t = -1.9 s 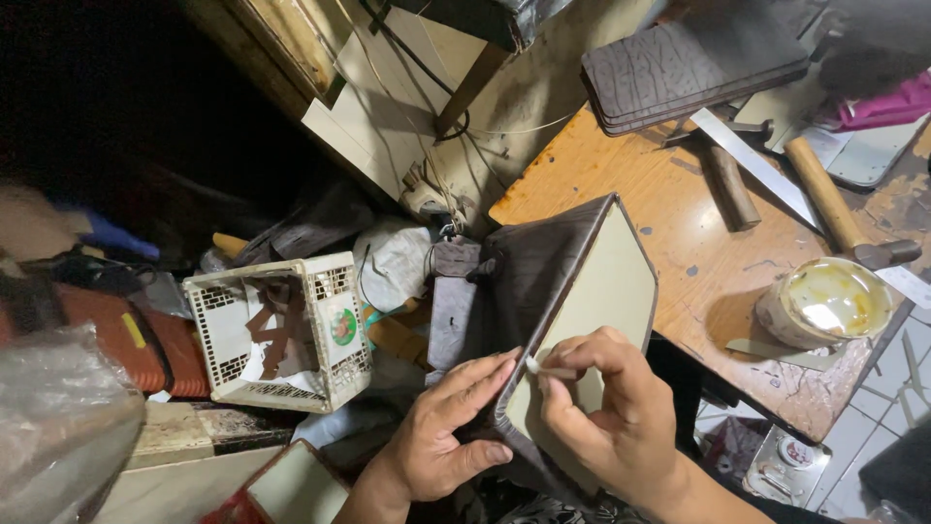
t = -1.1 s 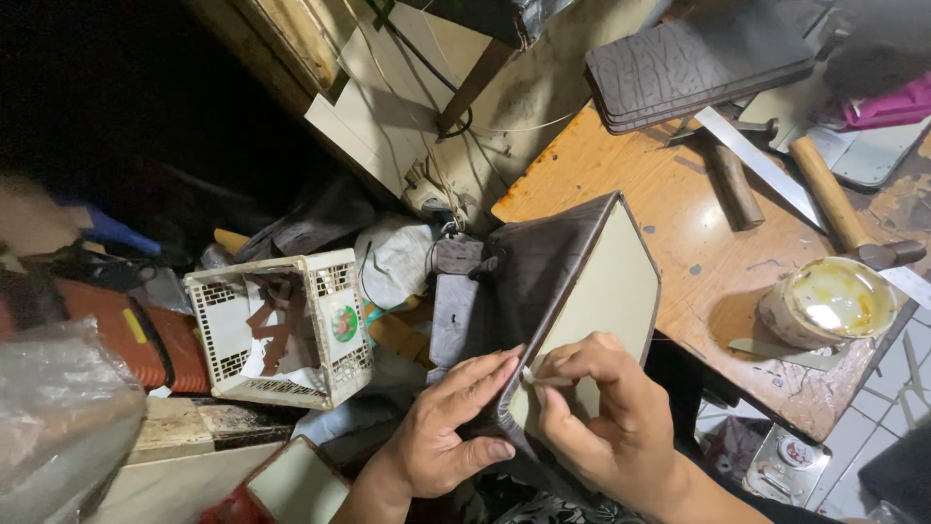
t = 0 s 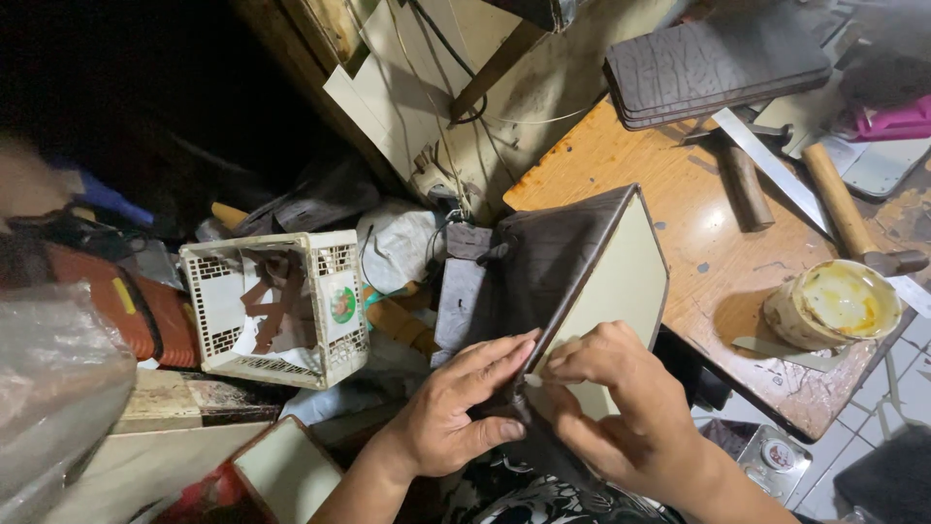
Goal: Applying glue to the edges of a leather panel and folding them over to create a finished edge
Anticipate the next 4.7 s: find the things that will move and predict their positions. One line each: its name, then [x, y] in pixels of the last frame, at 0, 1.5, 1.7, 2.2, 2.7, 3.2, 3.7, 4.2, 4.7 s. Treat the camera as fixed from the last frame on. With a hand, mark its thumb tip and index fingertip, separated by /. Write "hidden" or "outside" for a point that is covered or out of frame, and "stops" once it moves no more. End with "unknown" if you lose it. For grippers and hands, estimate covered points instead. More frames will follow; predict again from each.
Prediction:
dark brown leather bag with cream base panel: [585, 295] [585, 301] [581, 317] [578, 322] [579, 319] [577, 320] [582, 323] [579, 298] [580, 297]
small white glue applicator stick: [544, 381] [540, 390] [600, 360] [901, 313] [868, 283] [915, 339] [678, 383] [549, 382] [541, 383]
left hand: [522, 430]/[530, 350] [523, 435]/[530, 354] [519, 431]/[525, 348] [503, 420]/[501, 337] [503, 417]/[505, 337] [500, 413]/[504, 334] [516, 410]/[520, 335] [514, 415]/[518, 340] [515, 416]/[520, 343]
right hand: [550, 394]/[553, 381] [555, 401]/[543, 393] [599, 380]/[600, 369] [902, 330]/[906, 301] [880, 312]/[872, 281] [918, 353]/[912, 317] [693, 409]/[718, 369] [561, 395]/[572, 378] [548, 395]/[556, 378]

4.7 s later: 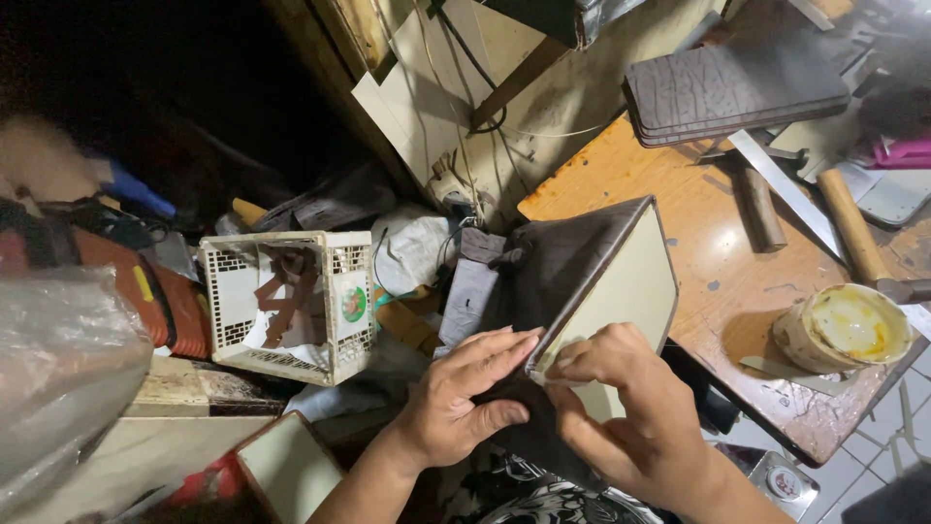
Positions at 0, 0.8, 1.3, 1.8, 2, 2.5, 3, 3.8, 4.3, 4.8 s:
small white glue applicator stick: [553, 381] [548, 373] [540, 375] [554, 366] [544, 365] [551, 378] [545, 376] [539, 385] [554, 386] [552, 397]
right hand: [559, 394]/[568, 376] [564, 386]/[557, 379] [559, 389]/[550, 380] [574, 376]/[562, 373] [567, 378]/[554, 371] [567, 393]/[557, 385] [565, 389]/[551, 384] [560, 396]/[547, 394] [565, 401]/[560, 392] [568, 411]/[557, 406]

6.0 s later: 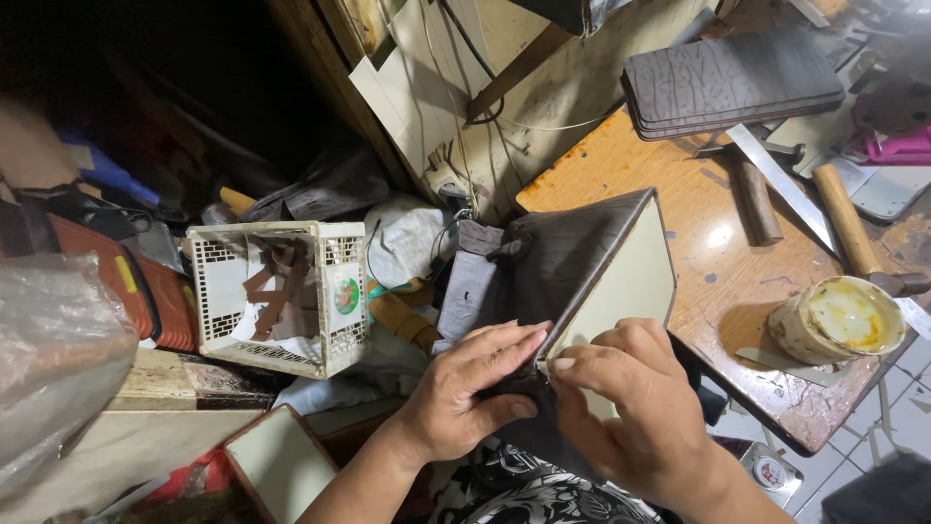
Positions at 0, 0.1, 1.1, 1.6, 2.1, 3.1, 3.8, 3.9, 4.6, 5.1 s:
dark brown leather bag with cream base panel: [592, 297] [591, 295] [594, 293] [591, 299] [574, 326] [625, 412] [639, 410] [635, 408] [622, 399] [625, 388]
small white glue applicator stick: [547, 365] [544, 362] [549, 355] [544, 370] [682, 345] [774, 379] [921, 332] [901, 319] [911, 308] [926, 355]
left hand: [533, 411]/[541, 338] [532, 409]/[541, 339] [532, 411]/[543, 341] [533, 411]/[542, 340] [500, 382]/[503, 313] [596, 349]/[617, 332] [589, 380]/[604, 338] [580, 384]/[595, 338] [555, 391]/[580, 347] [550, 369]/[575, 333]
right hand: [564, 375]/[564, 368] [569, 376]/[562, 364] [573, 371]/[557, 361] [562, 389]/[550, 379] [684, 361]/[705, 344] [777, 391]/[795, 380] [926, 347]/[920, 328] [915, 340]/[904, 325] [923, 328]/[913, 310] [930, 372]/[926, 349]

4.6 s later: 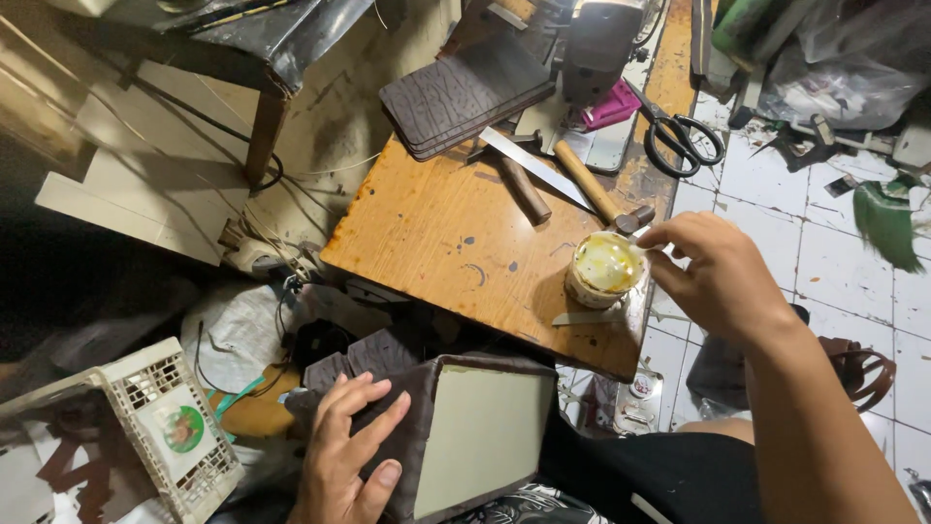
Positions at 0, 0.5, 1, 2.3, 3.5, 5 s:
dark brown leather bag with cream base panel: [457, 434] [455, 423] [447, 410] [432, 404] stops
small white glue applicator stick: [639, 247] [663, 278] [530, 353] [429, 349] [426, 375] [440, 339]
left hand: [388, 463]/[404, 401] [376, 443]/[394, 390] [366, 427]/[385, 378] [366, 408]/[388, 365] [370, 407]/[391, 365] [373, 411]/[395, 367]
right hand: [652, 260]/[640, 249] [670, 290]/[661, 274] [545, 366]/[544, 354] [443, 360]/[446, 352] [434, 387]/[433, 375] [448, 348]/[456, 339]

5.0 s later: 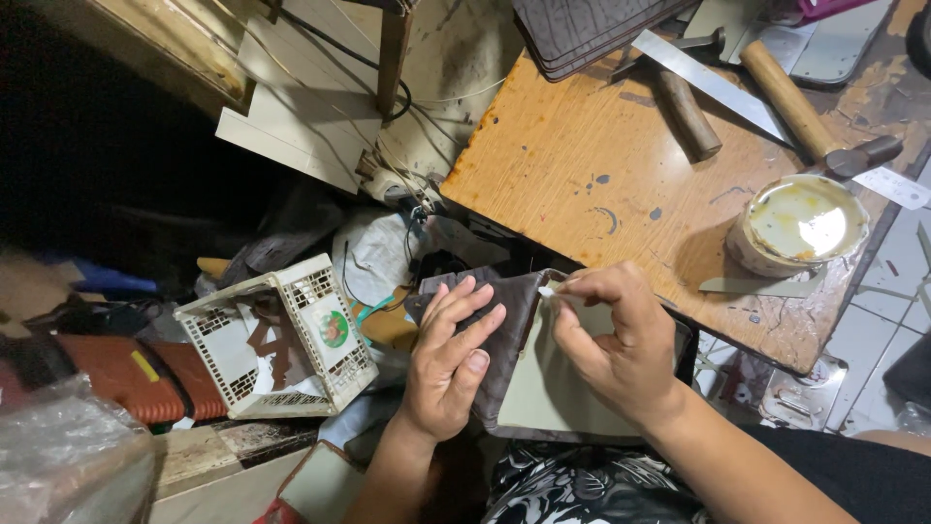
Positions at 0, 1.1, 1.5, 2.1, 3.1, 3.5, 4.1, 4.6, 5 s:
small white glue applicator stick: [553, 293] [539, 316] [527, 352] [534, 344] [539, 350] [561, 294] [566, 285] [629, 283] [842, 233]
left hand: [476, 356]/[502, 314] [476, 356]/[503, 314] [476, 356]/[503, 314] [480, 358]/[505, 317] [483, 363]/[508, 321] [485, 366]/[509, 324] [484, 368]/[509, 326] [460, 364]/[477, 347] [478, 438]/[481, 365]
right hand: [561, 303]/[572, 296] [545, 330]/[549, 322] [534, 364]/[533, 355] [540, 356]/[547, 344] [545, 361]/[553, 348] [569, 306]/[582, 295] [578, 296]/[583, 282] [634, 292]/[655, 281] [852, 243]/[856, 240]

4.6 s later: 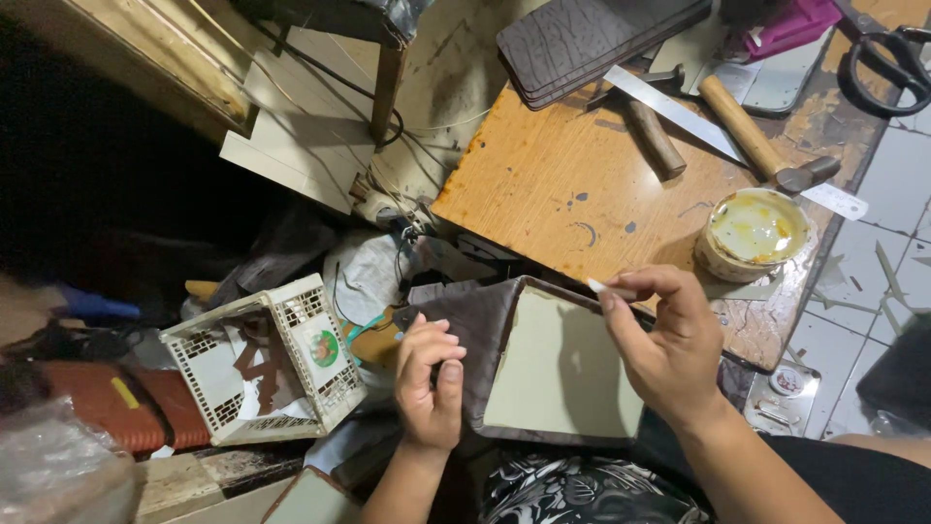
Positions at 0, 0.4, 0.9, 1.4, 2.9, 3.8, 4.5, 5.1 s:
dark brown leather bag with cream base panel: [535, 364] [542, 365] [520, 348] [513, 364] [514, 359] [513, 357] [514, 359] [503, 368]
small white glue applicator stick: [604, 288] [783, 239] [774, 212] [774, 217] [526, 316] [522, 307] [526, 300] [506, 335]
left hand: [450, 367]/[465, 353] [468, 439]/[470, 371] [428, 414]/[433, 363] [421, 384]/[440, 332] [462, 367]/[477, 317] [467, 364]/[483, 322] stops
right hand: [609, 297]/[627, 285] [792, 247]/[795, 244] [804, 239]/[783, 212] [799, 238]/[780, 209] [536, 326]/[555, 316] [529, 318]/[542, 305] [532, 309]/[543, 299] [506, 345]/[514, 336]

